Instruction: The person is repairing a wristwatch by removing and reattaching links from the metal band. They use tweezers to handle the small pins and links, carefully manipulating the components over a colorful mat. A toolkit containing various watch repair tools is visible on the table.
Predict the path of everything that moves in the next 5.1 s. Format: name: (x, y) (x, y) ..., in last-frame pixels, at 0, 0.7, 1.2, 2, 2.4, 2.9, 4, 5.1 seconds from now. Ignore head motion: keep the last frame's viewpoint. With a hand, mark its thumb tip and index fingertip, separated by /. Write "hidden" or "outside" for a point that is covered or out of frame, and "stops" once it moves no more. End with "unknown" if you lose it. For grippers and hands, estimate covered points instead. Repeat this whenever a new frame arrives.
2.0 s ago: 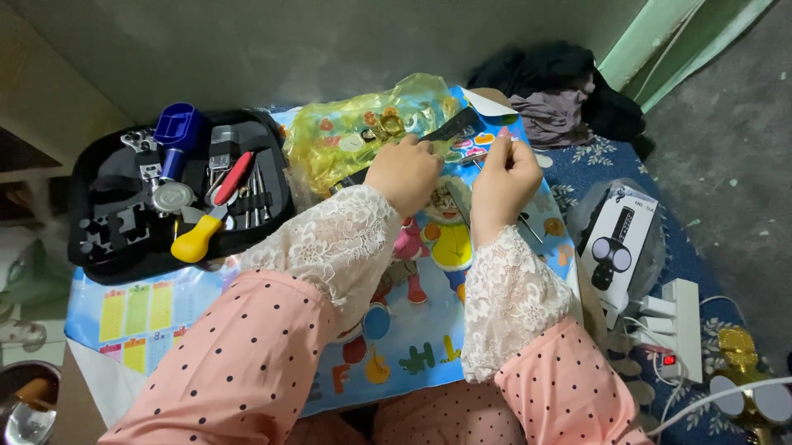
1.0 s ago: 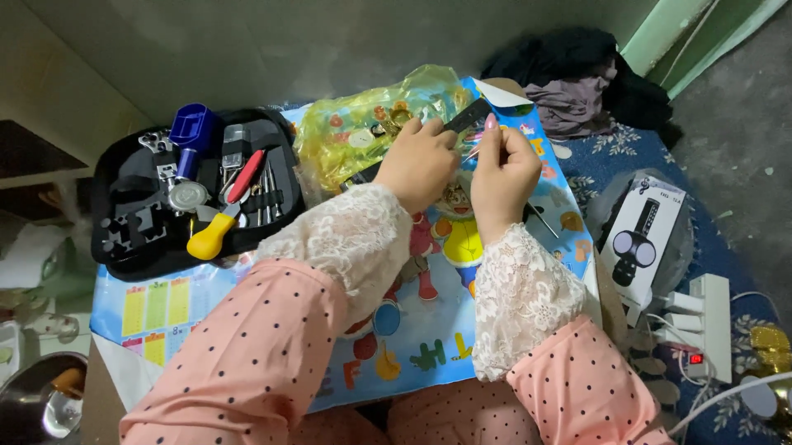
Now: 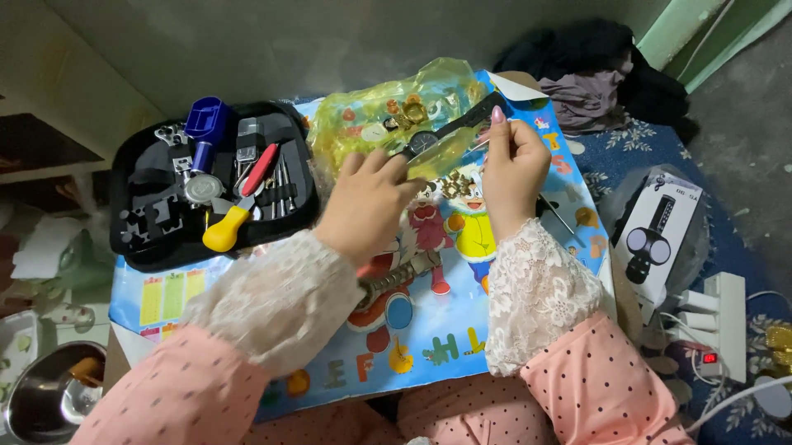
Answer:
thin metal pin punch: (479, 145) hidden hidden hidden hidden hidden (537, 265) (537, 265)
left hand: (413, 196)/(418, 193) (366, 241)/(355, 202) (359, 217)/(355, 206) (359, 211)/(355, 203) (350, 195)/(343, 192) (342, 247)/(333, 242) (354, 255)/(360, 241) (352, 260)/(361, 247)
right hand: (496, 114)/(480, 145) (427, 167)/(404, 180) (383, 191)/(368, 184) (422, 163)/(402, 159) (438, 153)/(421, 150) (462, 226)/(459, 219) outside/(748, 417) (458, 391)/(435, 378)

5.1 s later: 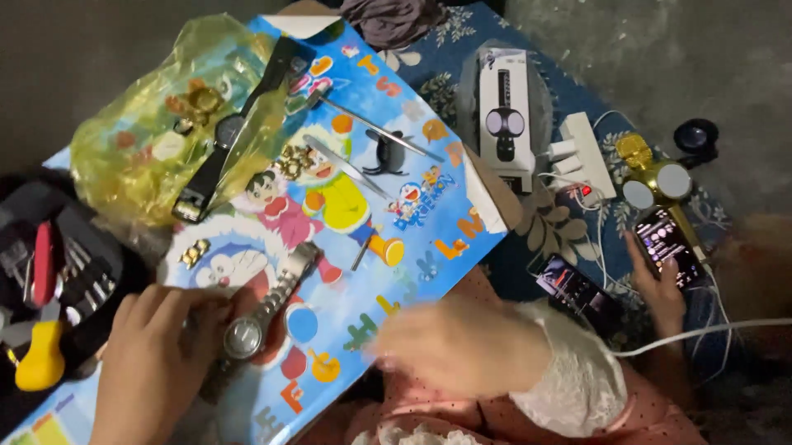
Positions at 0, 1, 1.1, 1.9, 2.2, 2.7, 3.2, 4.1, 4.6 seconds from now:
thin metal pin punch: (363, 251) hidden hidden outside outside outside outside outside outside
small gold watch band link: hidden hidden hidden (152, 306) (131, 280) (125, 287) (129, 297) (150, 309) (148, 321)
left hand: (218, 310)/(221, 291) (209, 322)/(203, 324) (206, 322)/(204, 323) (149, 322)/(145, 299) (122, 298)/(117, 277) (103, 302)/(111, 273) (101, 309)/(116, 272) (120, 326)/(144, 280) (130, 333)/(154, 289)
right hand: (399, 361)/(374, 362) (348, 254)/(343, 256) (354, 247)/(346, 252) (68, 225)/(48, 226) (118, 262)/(96, 255) (86, 267)/(65, 282) (80, 272)/(66, 290) (109, 258)/(132, 286) (112, 277)/(148, 291)

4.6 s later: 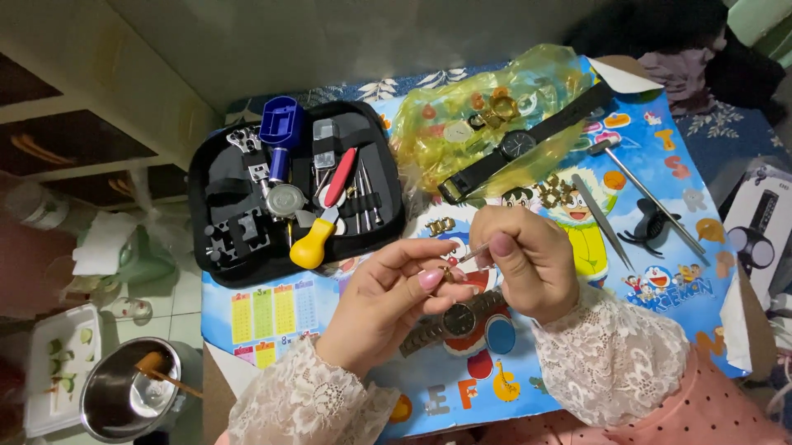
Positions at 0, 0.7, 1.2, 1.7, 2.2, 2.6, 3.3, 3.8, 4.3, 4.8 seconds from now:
thin metal pin punch: (470, 256) (470, 261) (470, 258) (468, 259) (471, 262) (469, 262) (434, 235) (446, 236) (447, 231) (453, 231)
small gold watch band link: (445, 272) (450, 274) (450, 276) (450, 275) (451, 275) (451, 275) (417, 243) hidden hidden hidden
left hand: (438, 276)/(453, 249) (442, 275)/(456, 252) (442, 278)/(455, 254) (444, 278)/(457, 250) (443, 276)/(458, 251) (444, 275)/(457, 251) (415, 247)/(413, 227) (396, 242)/(392, 226) (393, 238)/(388, 217) (380, 234)/(382, 219)
right hand: (498, 240)/(487, 257) (492, 247)/(485, 257) (499, 245)/(492, 255) (489, 247)/(486, 255) (491, 251)/(487, 256) (487, 252)/(482, 258) (461, 224)/(459, 256) (463, 233)/(461, 232) (461, 234)/(454, 230) (466, 234)/(465, 237)

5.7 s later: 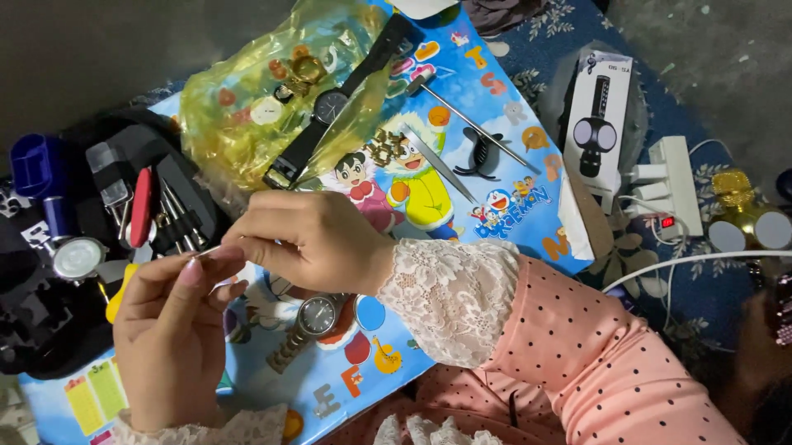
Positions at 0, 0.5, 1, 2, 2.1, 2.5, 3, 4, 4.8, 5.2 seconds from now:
left hand: (194, 266)/(199, 262) (194, 267)/(199, 261) (187, 260)/(199, 254) (184, 266)/(191, 257) (186, 267)/(193, 259) (189, 266)/(196, 258) (210, 264)/(215, 256) (199, 267)/(207, 259) stops
right hand: (236, 246)/(221, 245) (240, 233)/(228, 232) (238, 235)/(210, 226) (233, 244)/(219, 243) (233, 246)/(225, 250) (233, 243)/(225, 243) (228, 242)/(226, 244) (228, 244)/(244, 251) stops

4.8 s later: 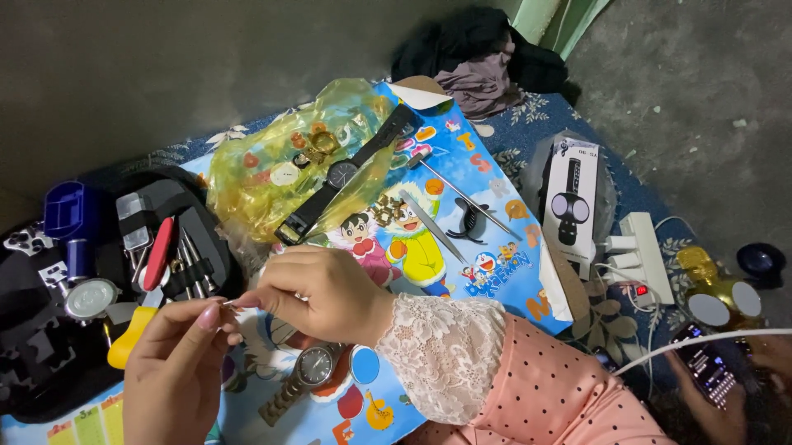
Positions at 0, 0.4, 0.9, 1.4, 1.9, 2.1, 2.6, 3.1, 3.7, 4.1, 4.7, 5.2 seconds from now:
thin metal pin punch: (230, 303) (233, 302) (236, 299) (231, 293) (250, 290) (251, 296) (237, 298) (243, 296) (246, 286) (252, 285) (258, 284) (251, 296)
small gold watch band link: (224, 308) (224, 306) (226, 304) (224, 300) (239, 302) (243, 306) (247, 302) (243, 300) (244, 304) (250, 304) (239, 296) (239, 309)
left hand: (211, 313)/(220, 308) (209, 312)/(218, 306) (212, 311)/(221, 302) (211, 308)/(220, 299) (225, 315)/(235, 310) (230, 316)/(240, 310) (250, 313)/(240, 299) (248, 311)/(241, 299) (253, 314)/(247, 300) (261, 311)/(254, 298) (237, 305)/(237, 298) (234, 315)/(241, 314)
right hand: (250, 295)/(255, 305) (250, 294)/(258, 304) (250, 294)/(260, 301) (255, 289)/(228, 282) (251, 299)/(248, 279) (254, 296)/(260, 280) (245, 287)/(234, 275) (252, 277)/(247, 276) (261, 258)/(255, 263) (303, 225)/(294, 226) (284, 283)/(260, 275) (263, 278)/(259, 267)

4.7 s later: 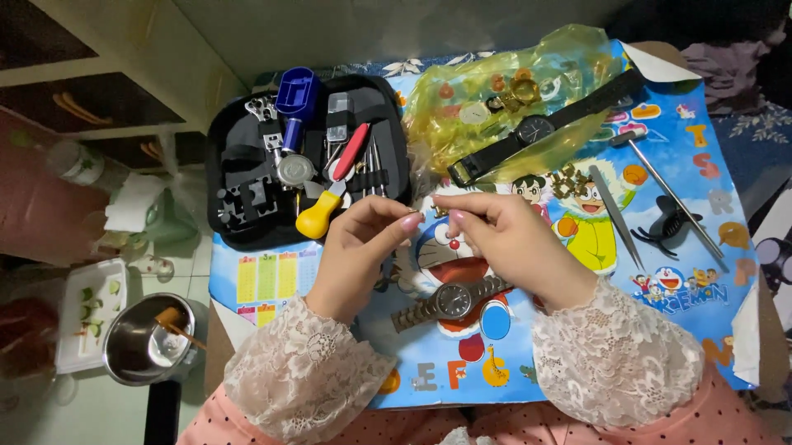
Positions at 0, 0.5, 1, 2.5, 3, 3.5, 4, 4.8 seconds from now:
thin metal pin punch: (436, 208) (450, 214) (446, 216) (424, 212) (422, 210) (421, 215) (431, 219) (462, 213)
small gold watch band link: (418, 211) (420, 222) (411, 219) (406, 210) (411, 207) (415, 213) (420, 220) (438, 229)
left hand: (416, 219)/(414, 213) (415, 226)/(418, 228) (405, 222)/(410, 228) (396, 210)/(399, 213) (402, 206)/(406, 200) (405, 207)/(412, 210) (420, 217)/(422, 220) (435, 230)/(433, 233)
right hand: (461, 215)/(438, 200) (467, 202)/(468, 190) (466, 204)/(469, 195) (439, 219)/(436, 202) (436, 207)/(427, 210) (441, 207)/(438, 228) (452, 199)/(450, 229) (484, 177)/(468, 199)

